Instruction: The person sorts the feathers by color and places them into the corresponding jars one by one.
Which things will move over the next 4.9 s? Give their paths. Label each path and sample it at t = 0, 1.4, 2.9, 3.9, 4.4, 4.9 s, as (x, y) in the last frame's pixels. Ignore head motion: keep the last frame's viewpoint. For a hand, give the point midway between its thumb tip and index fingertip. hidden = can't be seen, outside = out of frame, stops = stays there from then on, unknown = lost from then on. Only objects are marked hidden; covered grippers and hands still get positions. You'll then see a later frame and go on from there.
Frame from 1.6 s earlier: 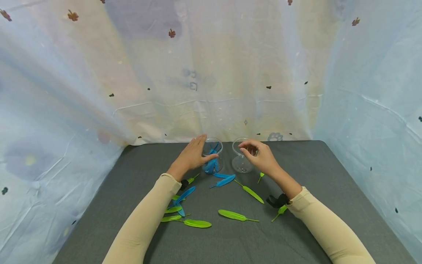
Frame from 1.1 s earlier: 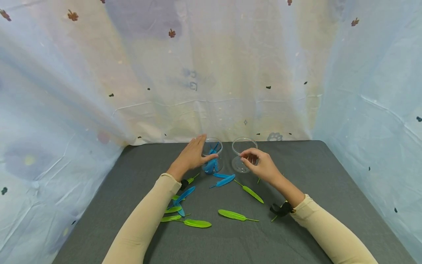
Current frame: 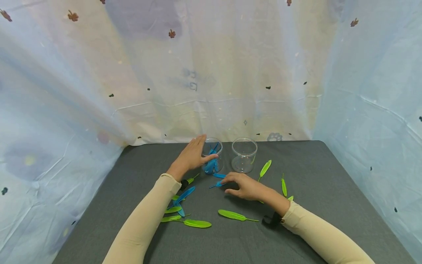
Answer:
blue feather: (220, 184) hidden (240, 190) (235, 161) (228, 144) (216, 145)
right hand: (220, 189) (220, 199) (223, 176) (235, 147) (236, 135) (222, 135)

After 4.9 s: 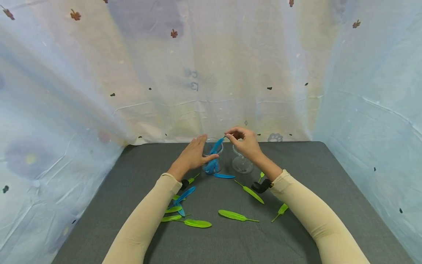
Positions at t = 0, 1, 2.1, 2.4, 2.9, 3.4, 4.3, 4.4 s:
left hand: (209, 146) (210, 145) (209, 146) (209, 144) (208, 142) (206, 140) (192, 142) (191, 144)
right hand: (224, 135) (214, 142) (219, 141) (218, 143) (217, 145) (216, 145) (212, 145) (211, 145)

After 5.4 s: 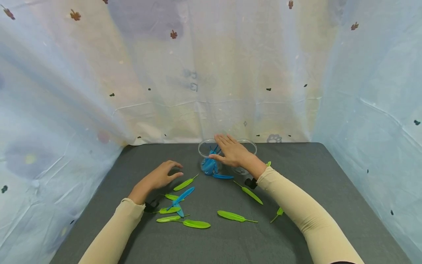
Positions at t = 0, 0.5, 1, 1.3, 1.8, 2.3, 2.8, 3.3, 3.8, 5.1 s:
blue feather: (185, 195) (185, 195) (182, 194) (182, 194) (180, 190) (181, 189) (182, 188) (185, 190) (184, 184) (179, 166)
left hand: (179, 172) (171, 189) (167, 204) (167, 203) (170, 213) (168, 210) (168, 208) (166, 206) (165, 202) (160, 164)

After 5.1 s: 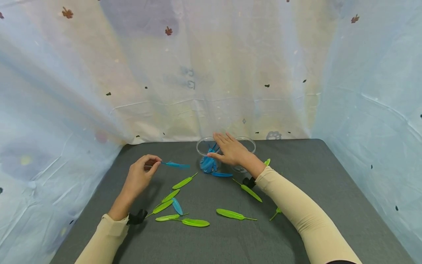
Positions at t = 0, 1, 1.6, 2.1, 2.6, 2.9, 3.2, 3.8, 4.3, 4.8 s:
blue feather: (177, 165) (190, 142) (199, 145) (205, 149) (205, 153) stops
left hand: (157, 163) (173, 139) (187, 140) (195, 141) (194, 146) (187, 148) (179, 156) (170, 178) (167, 190) (167, 194)

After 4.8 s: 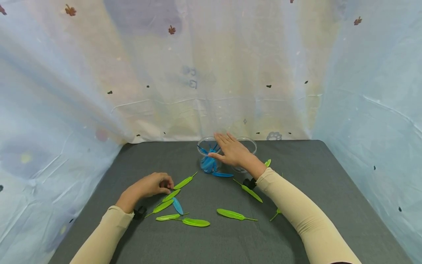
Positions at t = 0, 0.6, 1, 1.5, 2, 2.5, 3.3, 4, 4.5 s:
light blue feather: (178, 206) (184, 199) (186, 196) (184, 184) (180, 173) (178, 154) (194, 142) (206, 146) (205, 146)
left hand: (168, 193) (167, 194) (167, 195) (165, 187) (161, 174) (159, 157) (178, 141) (194, 140) (195, 137)

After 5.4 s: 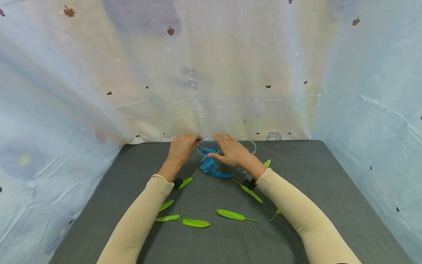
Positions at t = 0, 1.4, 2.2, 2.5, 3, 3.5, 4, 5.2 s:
blue feather: (222, 175) (222, 175) (222, 175) (222, 175) (222, 174) (220, 180) (219, 178) (193, 166)
left hand: (198, 142) (197, 172) (201, 175) (201, 175) (202, 176) (201, 179) (199, 180) (173, 164)

